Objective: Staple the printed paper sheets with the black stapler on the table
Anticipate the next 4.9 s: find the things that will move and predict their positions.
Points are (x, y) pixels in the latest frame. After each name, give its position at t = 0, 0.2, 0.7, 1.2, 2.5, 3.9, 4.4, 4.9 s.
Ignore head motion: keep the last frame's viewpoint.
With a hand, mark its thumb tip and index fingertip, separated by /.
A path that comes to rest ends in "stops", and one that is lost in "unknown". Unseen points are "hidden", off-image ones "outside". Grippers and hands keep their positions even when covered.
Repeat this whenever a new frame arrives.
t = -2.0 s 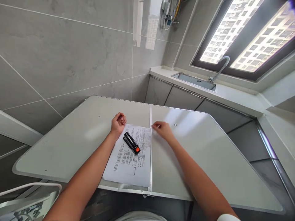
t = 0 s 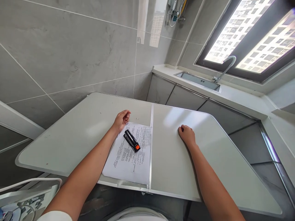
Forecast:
black stapler with orange button: (131, 141) (131, 141) (131, 141) (131, 141) (152, 142) (155, 131) stops
printed paper sheets: (130, 153) (130, 153) (130, 153) (132, 152) (154, 155) stops
left hand: (128, 111)/(129, 113) (135, 120)/(134, 119) (137, 124)/(135, 125) (134, 120)/(135, 120) (142, 134)/(144, 132) (146, 135)/(144, 132) (145, 135)/(145, 130) (144, 122)/(147, 123)
right hand: (180, 128)/(180, 132) (170, 129)/(170, 132) (150, 133)/(150, 132) (151, 137)/(151, 130) (153, 145)/(155, 141) (160, 133)/(165, 136) (155, 134)/(154, 129) (157, 135)/(150, 134)

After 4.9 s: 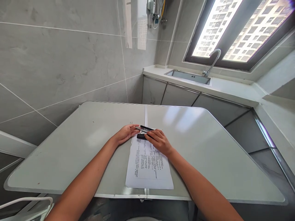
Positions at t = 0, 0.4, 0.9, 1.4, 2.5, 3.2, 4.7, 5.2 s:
black stapler with orange button: (147, 133) (147, 132) (150, 139) (146, 141) (151, 140) (152, 135) (152, 137) (151, 137)
left hand: (136, 126)/(140, 126) (135, 127)/(139, 126) (134, 124)/(134, 123) (143, 136)/(141, 135) (131, 127)/(133, 128) (135, 125)/(135, 124) (142, 137)/(141, 135) (144, 137)/(143, 135)
right hand: (151, 138)/(144, 137) (150, 137)/(144, 137) (151, 142)/(151, 137) (145, 140)/(142, 138) (176, 125)/(175, 123) (152, 138)/(151, 132) stops

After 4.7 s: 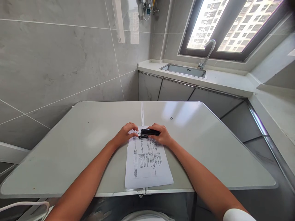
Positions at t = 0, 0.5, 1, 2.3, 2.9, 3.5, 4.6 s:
black stapler with orange button: (149, 133) (148, 133) (168, 123) (161, 134) (159, 135) (167, 129) (176, 139)
printed paper sheets: (147, 157) (147, 157) (146, 149) (144, 146) (144, 147) (142, 146) (179, 152)
left hand: (138, 134)/(137, 132) (140, 134)/(139, 132) (140, 139)/(143, 129) (143, 143)/(149, 137) (143, 143)/(148, 137) (142, 143)/(147, 137) (110, 116)/(112, 119)
right hand: (148, 137)/(147, 131) (148, 136)/(146, 130) (167, 126)/(167, 121) (159, 137)/(153, 132) (158, 137)/(152, 134) (169, 130)/(166, 127) (178, 141)/(178, 136)

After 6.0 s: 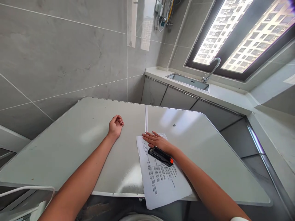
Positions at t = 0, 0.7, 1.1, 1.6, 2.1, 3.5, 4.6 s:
black stapler with orange button: (161, 157) (161, 157) (161, 157) (161, 157) (161, 157) (161, 157) (148, 143)
printed paper sheets: (161, 170) (127, 160) (122, 158) (124, 159) (124, 159) (124, 156) (148, 155)
small strip of staples: (174, 125) (174, 125) (174, 125) (172, 126) (133, 114) (129, 117) (129, 117)
left hand: (118, 115)/(119, 119) (112, 113)/(108, 121) (112, 113)/(108, 121) (113, 114)/(109, 122) (113, 114)/(109, 122) (132, 126)/(132, 127) (136, 135)/(138, 136)
right hand: (149, 145)/(142, 138) (125, 136)/(122, 129) (132, 129)/(129, 125) (174, 127)/(171, 126) (136, 116)/(133, 111) (141, 143)/(140, 143) (151, 146)/(152, 142)

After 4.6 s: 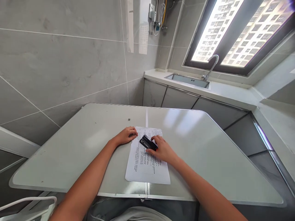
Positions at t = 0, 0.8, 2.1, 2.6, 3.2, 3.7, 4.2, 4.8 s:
black stapler with orange button: (148, 144) (149, 136) (152, 134) (148, 134) (150, 140) (147, 137) (150, 139) (150, 139)
left hand: (137, 136)/(138, 137) (140, 140)/(140, 136) (140, 134)/(140, 127) (137, 128)/(141, 127) (138, 125)/(141, 125) (147, 142)/(147, 133) (131, 125)/(131, 126) (129, 127)/(132, 123)
right hand: (151, 147)/(152, 143) (152, 138)/(153, 133) (153, 137)/(151, 133) (153, 139)/(147, 138) (151, 142)/(151, 137) (147, 143)/(143, 145) (173, 127)/(172, 128) (173, 127)/(172, 126)

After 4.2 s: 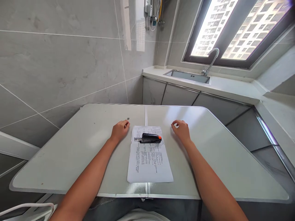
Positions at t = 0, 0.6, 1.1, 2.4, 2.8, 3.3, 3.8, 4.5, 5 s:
black stapler with orange button: (150, 138) (150, 138) (151, 139) (152, 136) (153, 136) (156, 132) (169, 133) (167, 140) (167, 149)
printed paper sheets: (149, 155) (149, 155) (149, 155) (149, 155) (149, 155) (149, 155) (147, 149) (141, 147) (139, 145)
left hand: (130, 124)/(130, 126) (128, 126)/(132, 122) (128, 124)/(131, 124) (144, 137)/(143, 137) (141, 137)/(142, 138) (146, 137)/(146, 133) (146, 144)/(148, 132) (151, 147)/(154, 137) (149, 142)/(150, 133)
right hand: (173, 125)/(172, 125) (173, 125)/(172, 123) (156, 133)/(154, 130) (151, 138)/(151, 134) (153, 140)/(153, 134) (155, 135)/(156, 130) (169, 135)/(169, 132) (166, 144)/(167, 142) (169, 154)/(164, 150)

